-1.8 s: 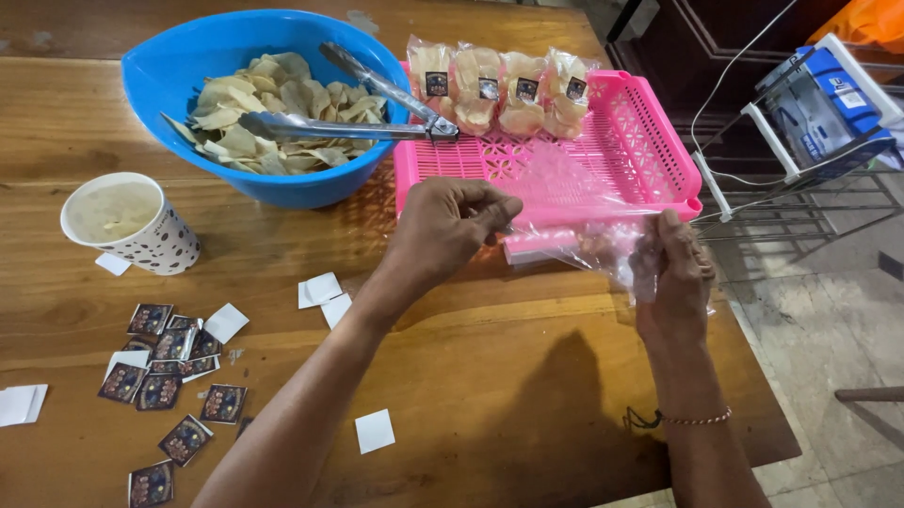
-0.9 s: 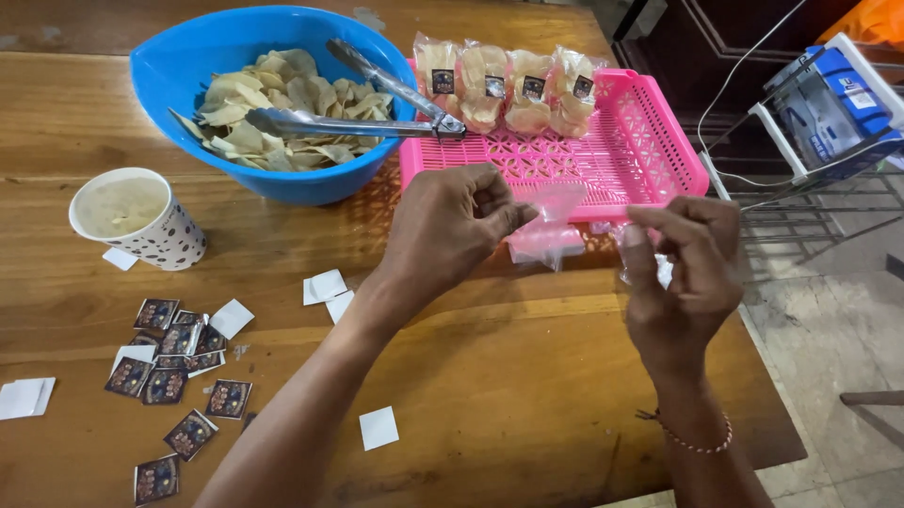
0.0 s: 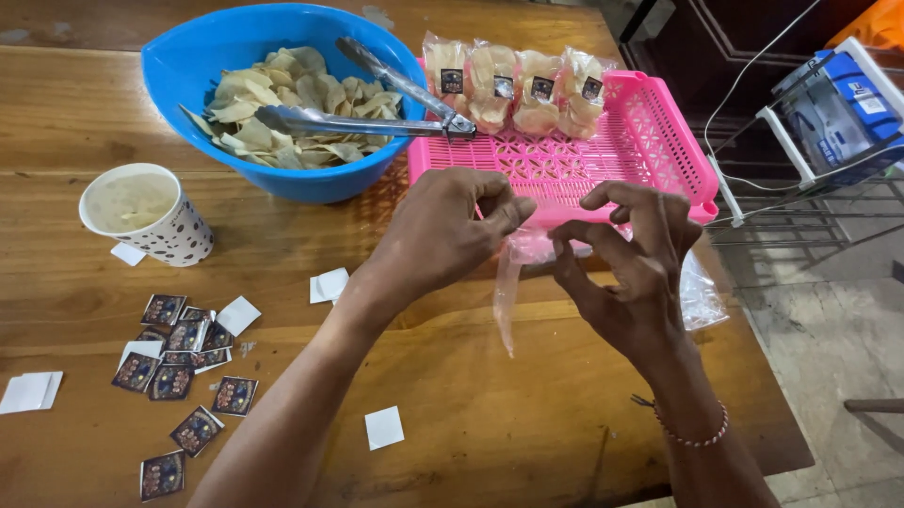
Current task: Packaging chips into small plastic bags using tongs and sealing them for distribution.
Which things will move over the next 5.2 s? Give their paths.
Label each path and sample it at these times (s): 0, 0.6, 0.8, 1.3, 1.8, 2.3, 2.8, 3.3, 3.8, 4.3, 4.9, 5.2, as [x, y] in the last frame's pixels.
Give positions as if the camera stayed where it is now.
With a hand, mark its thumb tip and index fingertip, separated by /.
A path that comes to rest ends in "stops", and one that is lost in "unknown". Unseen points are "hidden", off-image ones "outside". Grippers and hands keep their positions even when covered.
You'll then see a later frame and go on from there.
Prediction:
small clear plastic bag: [511, 282] [541, 245] [555, 229] [537, 176] [536, 141] [520, 139] [514, 123] [524, 152] [512, 114] [488, 100] [529, 107] [529, 100]
left hand: [536, 203]/[497, 235] [535, 191]/[515, 208] [552, 233]/[529, 204] [501, 201]/[503, 139] [494, 204]/[494, 164] [521, 147]/[521, 144] [506, 136]/[510, 140] [504, 129]/[489, 162] [484, 99]/[473, 155] [488, 105]/[488, 169] [545, 160]/[514, 64] [514, 136]/[497, 62]
right hand: [557, 239]/[556, 238] [567, 220]/[589, 231] [550, 196]/[572, 136] [544, 157]/[536, 166] [539, 166]/[540, 162] [518, 173]/[548, 165] [523, 162]/[527, 141] [555, 134]/[502, 120] [556, 145]/[546, 117] [514, 160]/[524, 113] [576, 128]/[577, 118] [561, 127]/[565, 129]

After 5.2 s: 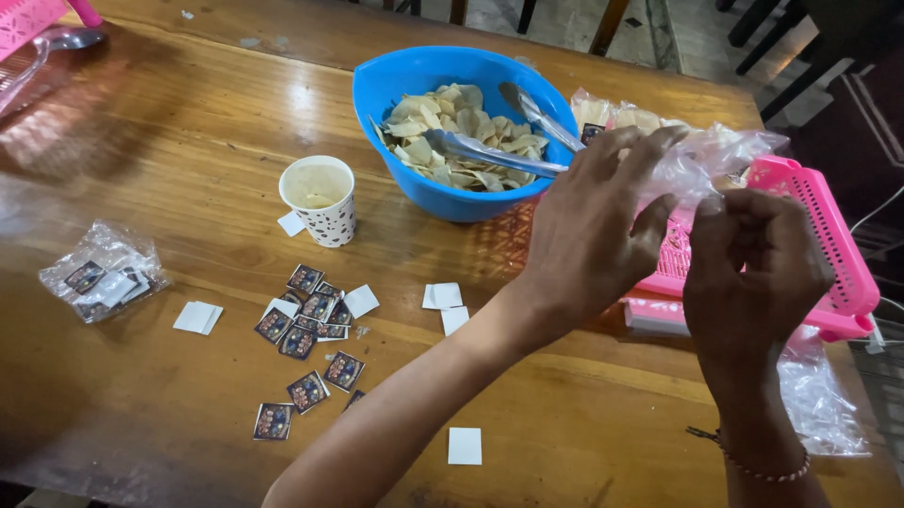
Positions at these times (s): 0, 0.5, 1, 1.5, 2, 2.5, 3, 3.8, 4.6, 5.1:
small clear plastic bag: [695, 169] [684, 195] [656, 215] [664, 229] [683, 219] [689, 217] [670, 237] [692, 229] [662, 241] [658, 247]
left hand: [670, 200]/[676, 130] [668, 209]/[682, 166] [613, 199]/[651, 150] [667, 232]/[647, 199] [641, 201]/[654, 190] [633, 245]/[681, 198] [637, 197]/[635, 184] [645, 227]/[654, 205] [645, 244]/[623, 223] [630, 253]/[619, 220]
right hand: [721, 200]/[724, 203] [677, 207]/[709, 189] [689, 222]/[677, 202] [666, 226]/[665, 214] [695, 219]/[700, 201] [723, 227]/[719, 197] [683, 254]/[683, 201] [681, 231]/[683, 247] [660, 276]/[677, 260] [640, 268]/[655, 283]

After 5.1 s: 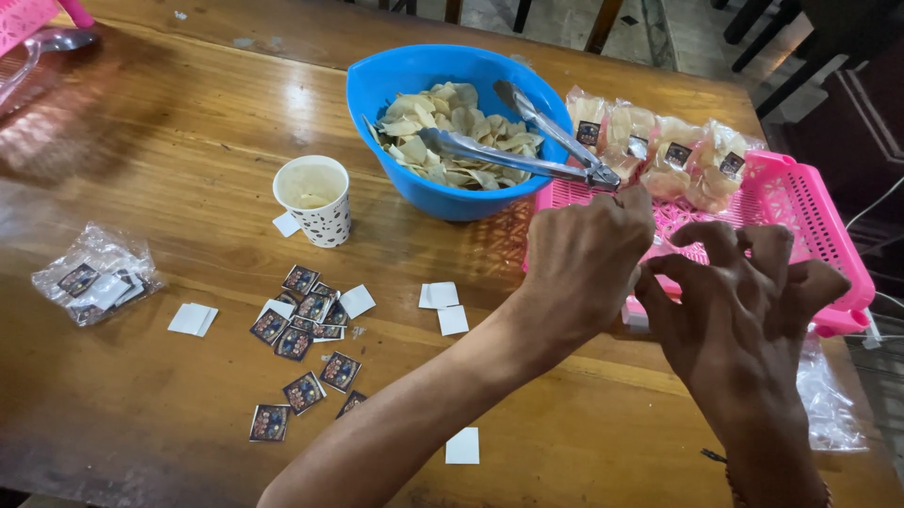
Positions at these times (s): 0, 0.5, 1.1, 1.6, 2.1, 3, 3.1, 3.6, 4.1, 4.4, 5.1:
small clear plastic bag: [655, 246] [672, 265] [636, 253] [629, 256] [644, 230] [640, 215] [644, 207] [535, 99] [504, 79] [505, 77] [490, 81]
metal tongs: [530, 148] [530, 148] [530, 148] [530, 148] [530, 148] [530, 148] [530, 148] [530, 148] [533, 135] [557, 109] [557, 81]
left hand: [628, 252]/[616, 219] [637, 275]/[642, 243] [601, 241]/[608, 222] [682, 203]/[655, 194] [664, 261]/[641, 176] [630, 234]/[644, 178] [619, 217]/[643, 172] [524, 113]/[510, 46] [489, 91]/[478, 29] [483, 92]/[473, 24] [469, 92]/[456, 30]
right hand: [638, 267]/[653, 281] [644, 268]/[656, 269] [614, 335]/[622, 273] [669, 291]/[664, 277] [695, 251]/[698, 220] [669, 220]/[667, 206] [691, 204]/[683, 179] [559, 144]/[594, 110] [514, 156]/[545, 116] [561, 136]/[573, 96] [546, 106]/[559, 51]

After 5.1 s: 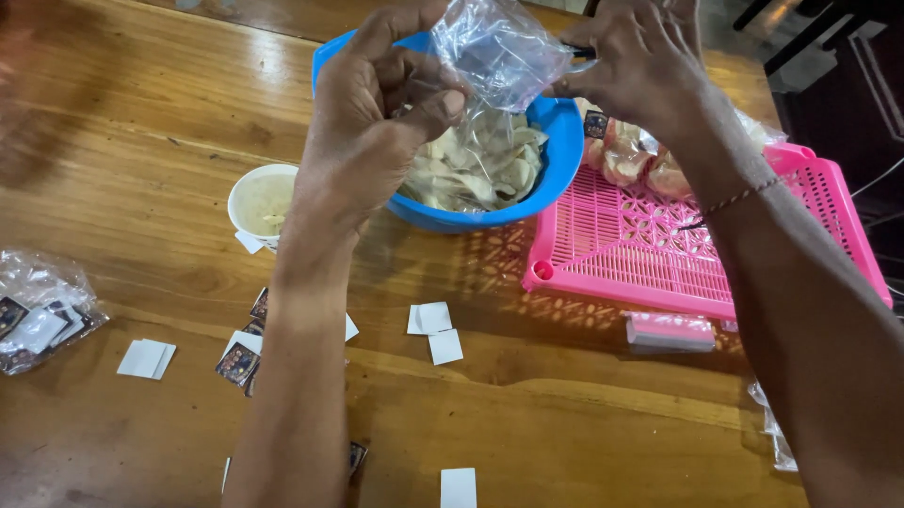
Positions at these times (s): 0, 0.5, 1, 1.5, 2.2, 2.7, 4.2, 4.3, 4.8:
small clear plastic bag: [492, 85] [464, 82] [474, 82] [482, 82] [495, 107] [506, 122] [532, 140] [531, 143] [530, 131]
metal tongs: [565, 68] [550, 79] [621, 72] [708, 49] [649, 107] [625, 123] [598, 155] [595, 155] [599, 161]
left hand: [465, 98]/[448, 18] [439, 101]/[426, 34] [453, 98]/[434, 32] [452, 92]/[442, 36] [483, 99]/[474, 49] [506, 123]/[509, 67] [494, 119]/[510, 99] [475, 125]/[492, 129] [461, 120]/[480, 121]
right hand: [550, 95]/[566, 26] [575, 88]/[600, 54] [639, 101]/[671, 67] [718, 82]/[739, 57] [679, 141]/[714, 89] [668, 143]/[697, 87] [625, 176]/[650, 120] [619, 193]/[639, 132] [615, 185]/[668, 144]

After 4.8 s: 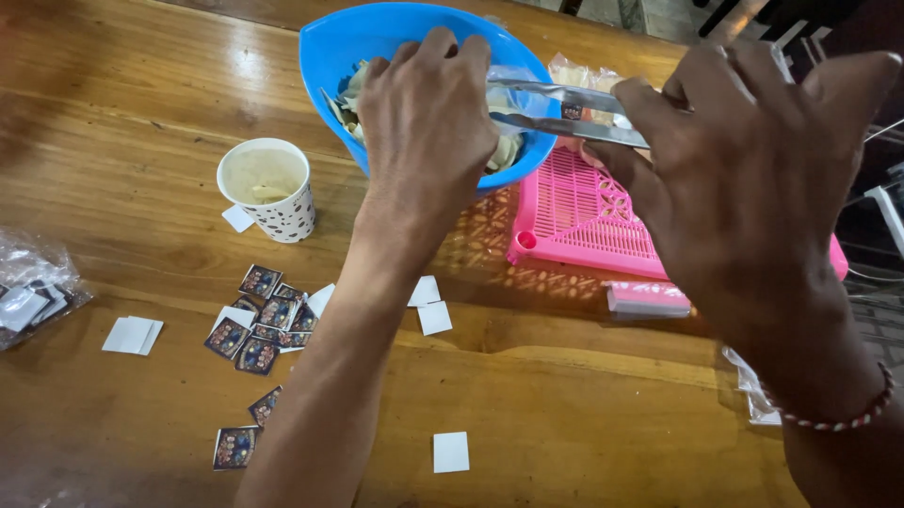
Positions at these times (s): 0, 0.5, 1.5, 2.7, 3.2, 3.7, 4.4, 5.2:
small clear plastic bag: [511, 102] [458, 88] [445, 64] [441, 76] [442, 81] [445, 80] [465, 87] [482, 105]
metal tongs: [576, 113] [641, 96] [520, 98] [558, 102] [607, 94] [689, 54] [613, 125] [594, 112]
left hand: [445, 91]/[463, 93] [404, 45]/[421, 58] [382, 12]/[374, 29] [374, 36]/[365, 48] [383, 38]/[371, 48] [393, 34]/[376, 51] [418, 41]/[405, 42] [450, 45]/[440, 38]
right hand: [593, 149]/[639, 105] [663, 152]/[711, 75] [533, 129]/[557, 57] [596, 117]/[601, 76] [625, 118]/[651, 85] [712, 100]/[721, 83] [645, 169]/[672, 138] [619, 145]/[665, 114]

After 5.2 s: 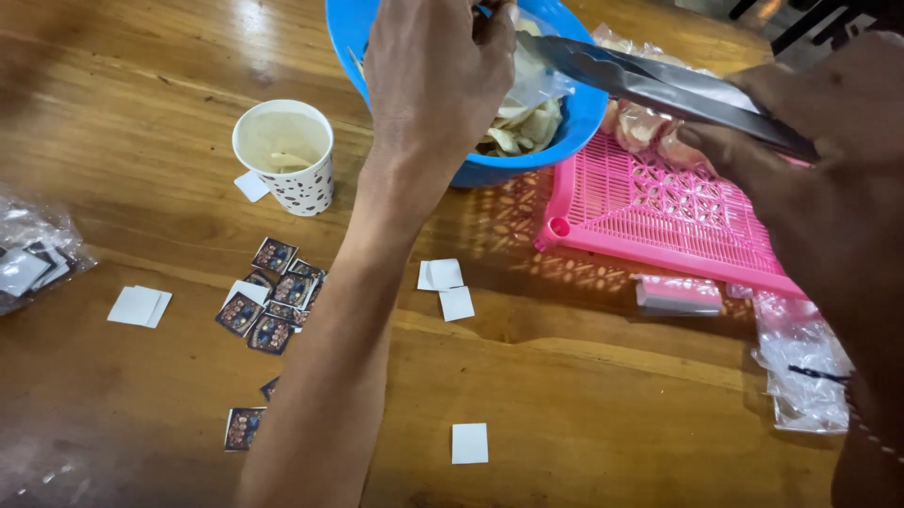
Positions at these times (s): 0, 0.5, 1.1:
metal tongs: [657, 87] [637, 106] [620, 108]
left hand: [502, 1]/outside [530, 11]/[512, 37] [524, 11]/[514, 13]
right hand: [682, 127]/[739, 94] [673, 144]/[710, 89] [639, 143]/[674, 93]

